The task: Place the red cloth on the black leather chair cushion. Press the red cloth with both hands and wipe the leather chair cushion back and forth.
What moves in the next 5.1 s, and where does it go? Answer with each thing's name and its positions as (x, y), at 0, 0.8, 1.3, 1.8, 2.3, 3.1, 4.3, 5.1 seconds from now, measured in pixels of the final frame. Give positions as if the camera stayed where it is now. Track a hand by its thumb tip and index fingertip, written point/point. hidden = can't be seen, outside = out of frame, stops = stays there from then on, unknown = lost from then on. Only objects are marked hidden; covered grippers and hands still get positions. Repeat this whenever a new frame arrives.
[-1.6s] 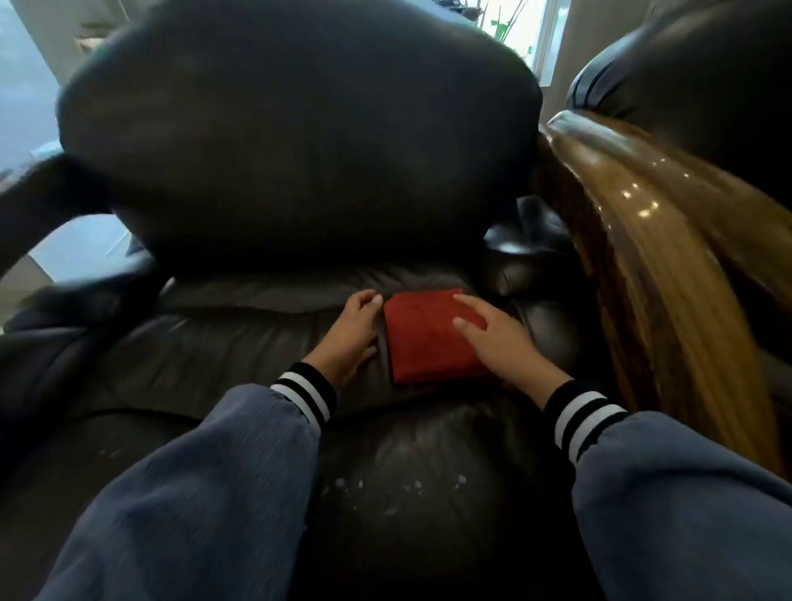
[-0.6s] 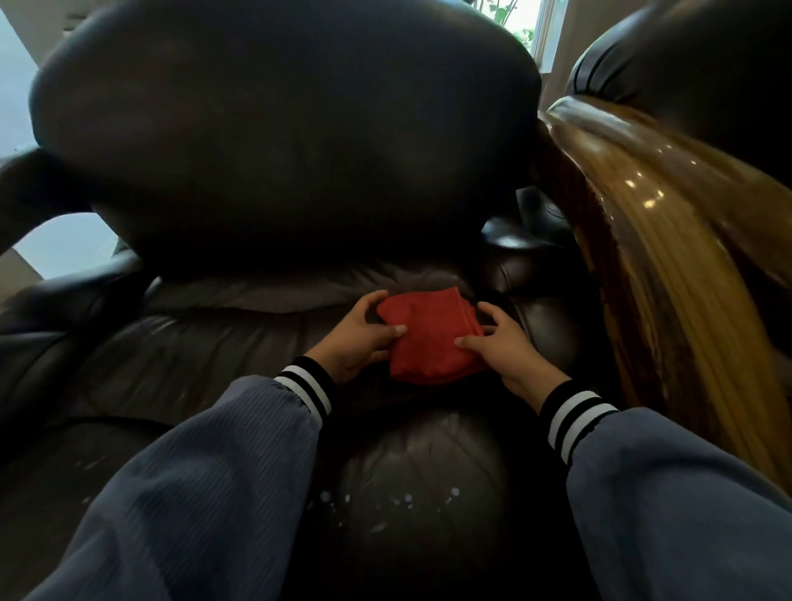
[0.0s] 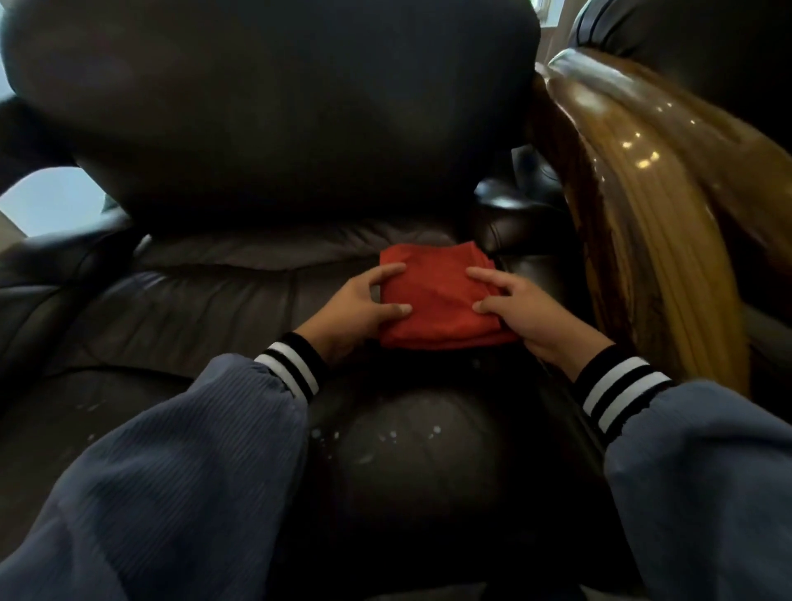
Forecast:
folded red cloth: (442, 296) (459, 437) (454, 433) (453, 436) (447, 413) (456, 457) (450, 470) (430, 432)
left hand: (413, 310)/(410, 269) (431, 473)/(414, 389) (464, 429)/(449, 376) (472, 436)/(435, 374) (456, 402)/(427, 354) (426, 508)/(408, 470) (404, 526)/(406, 520) (384, 473)/(384, 460)
right hand: (469, 310)/(461, 268) (489, 459)/(484, 392) (453, 434)/(445, 379) (444, 434)/(440, 379) (439, 409)/(431, 362) (422, 455)/(413, 403) (390, 425)/(393, 386) (382, 371)/(380, 359)

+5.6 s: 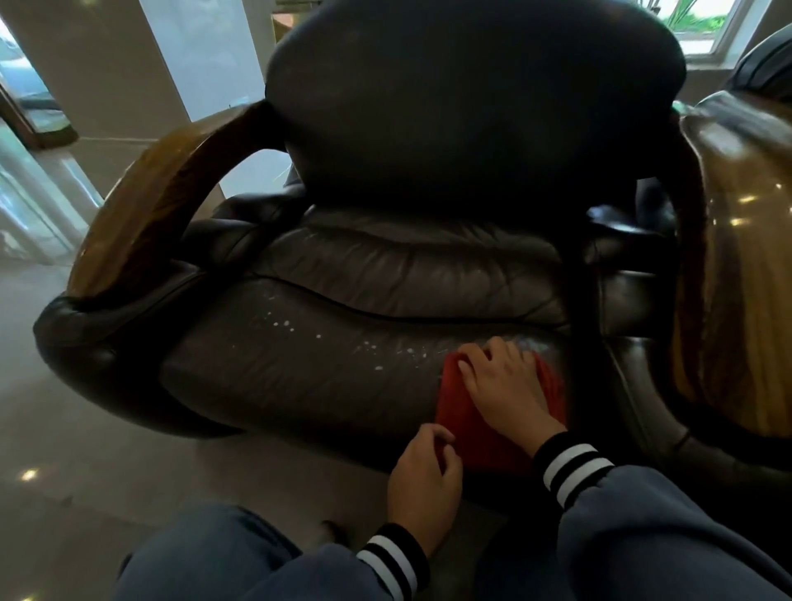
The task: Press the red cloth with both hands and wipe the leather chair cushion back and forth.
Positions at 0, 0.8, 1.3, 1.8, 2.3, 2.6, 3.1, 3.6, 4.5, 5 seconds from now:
folded red cloth: (499, 409) (478, 387) (466, 403) (459, 378) (447, 410) (441, 385) (429, 386) (420, 384) (401, 394) (400, 366)
left hand: (451, 446)/(455, 441) (424, 409)/(429, 407) (410, 429)/(416, 427) (406, 394)/(412, 389) (385, 437)/(393, 433) (386, 399)/(392, 394) (369, 405)/(375, 396) (373, 399)/(368, 388) (383, 399)/(369, 361) (385, 363)/(372, 323)
right hand: (465, 363)/(467, 356) (451, 338)/(455, 331) (439, 350)/(442, 342) (434, 327)/(438, 324) (421, 357)/(425, 349) (419, 333)/(423, 327) (409, 336)/(413, 331) (399, 333)/(403, 327) (380, 343)/(382, 335) (381, 315)/(380, 311)

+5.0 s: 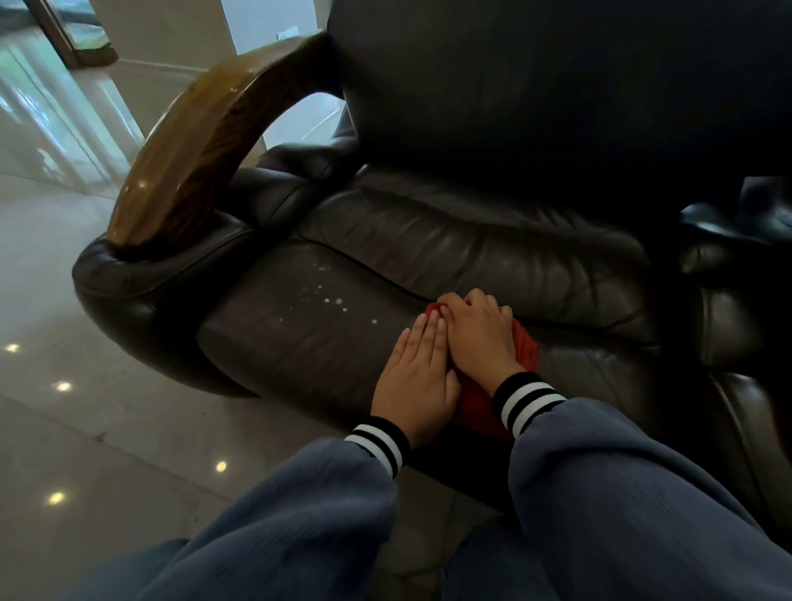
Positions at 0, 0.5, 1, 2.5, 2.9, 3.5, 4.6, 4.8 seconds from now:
folded red cloth: (465, 369) (462, 380) (458, 403) (415, 359) (413, 382) (391, 349) (373, 362) (372, 368)
left hand: (454, 366)/(440, 317) (450, 382)/(434, 328) (443, 403)/(425, 354) (401, 349)/(389, 302) (400, 375)/(379, 332) (374, 334)/(363, 295) (356, 347)/(346, 305) (365, 355)/(350, 316)
right hand: (449, 307)/(446, 302) (443, 320)/(439, 311) (428, 346)/(426, 333) (394, 303)/(395, 296) (386, 329)/(388, 317) (369, 292)/(366, 287) (353, 304)/(355, 298) (353, 315)/(354, 306)

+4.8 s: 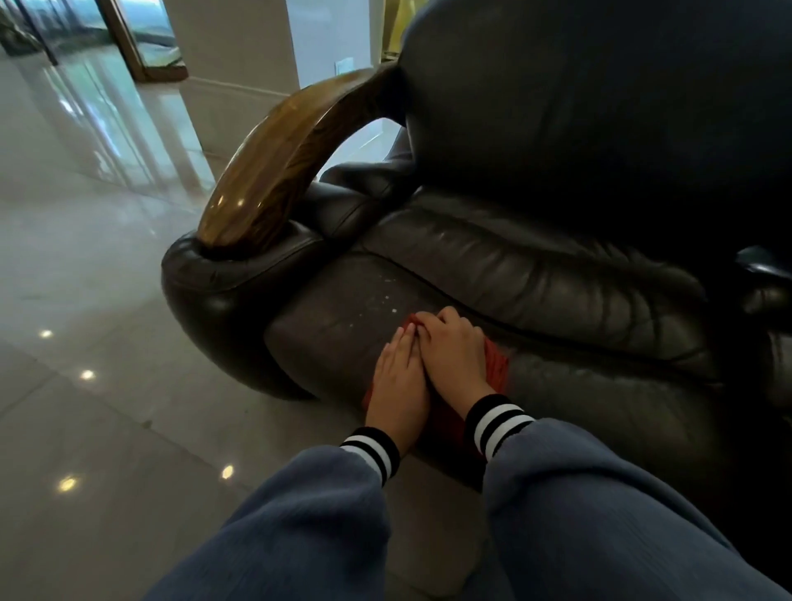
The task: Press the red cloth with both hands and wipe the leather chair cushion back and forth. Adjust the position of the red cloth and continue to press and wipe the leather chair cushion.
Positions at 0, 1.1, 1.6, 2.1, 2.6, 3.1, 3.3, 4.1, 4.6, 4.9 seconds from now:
folded red cloth: (438, 379) (424, 334) (413, 304) (407, 300) (393, 330) (396, 340) (391, 337) (408, 329) (521, 363) (569, 389)
left hand: (433, 365)/(419, 327) (417, 314)/(404, 280) (403, 287)/(393, 256) (393, 282)/(389, 256) (382, 317)/(373, 282) (387, 326)/(373, 291) (383, 327)/(369, 292) (416, 318)/(416, 288) (537, 354)/(536, 322) (593, 383)/(587, 345)
right hand: (423, 326)/(421, 318) (409, 279)/(405, 280) (401, 256)/(399, 259) (394, 256)/(392, 257) (375, 283)/(375, 284) (374, 291)/(379, 277) (405, 305)/(438, 284) (424, 332)/(418, 312) (542, 377)/(543, 347) (599, 411)/(602, 378)

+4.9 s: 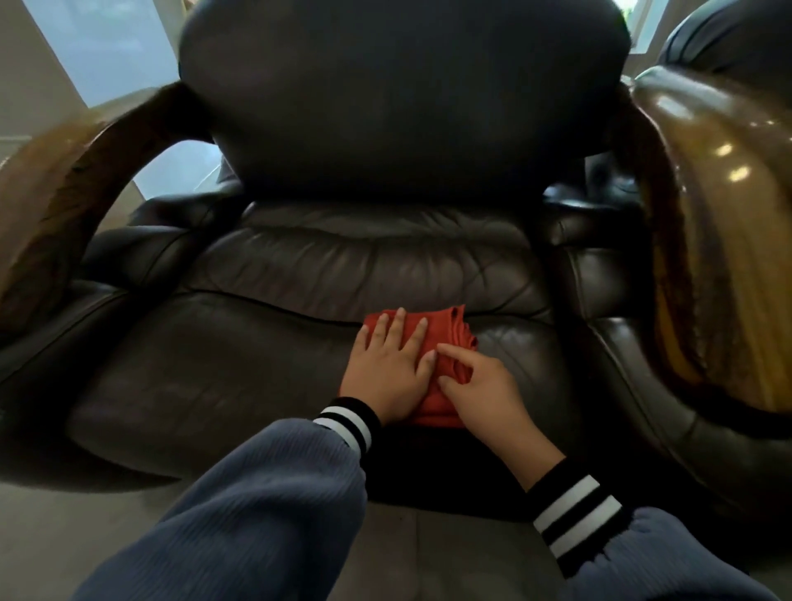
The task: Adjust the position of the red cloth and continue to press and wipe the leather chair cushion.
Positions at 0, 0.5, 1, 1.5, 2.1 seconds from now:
folded red cloth: (413, 367) (493, 382) (486, 380) (491, 303) (495, 271)
left hand: (431, 353)/(422, 317) (518, 371)/(500, 328) (463, 360)/(447, 313) (457, 278)/(466, 253) (470, 253)/(472, 230)
right hand: (440, 379)/(437, 345) (525, 402)/(524, 364) (519, 400)/(522, 365) (531, 310)/(536, 280) (534, 280)/(537, 258)

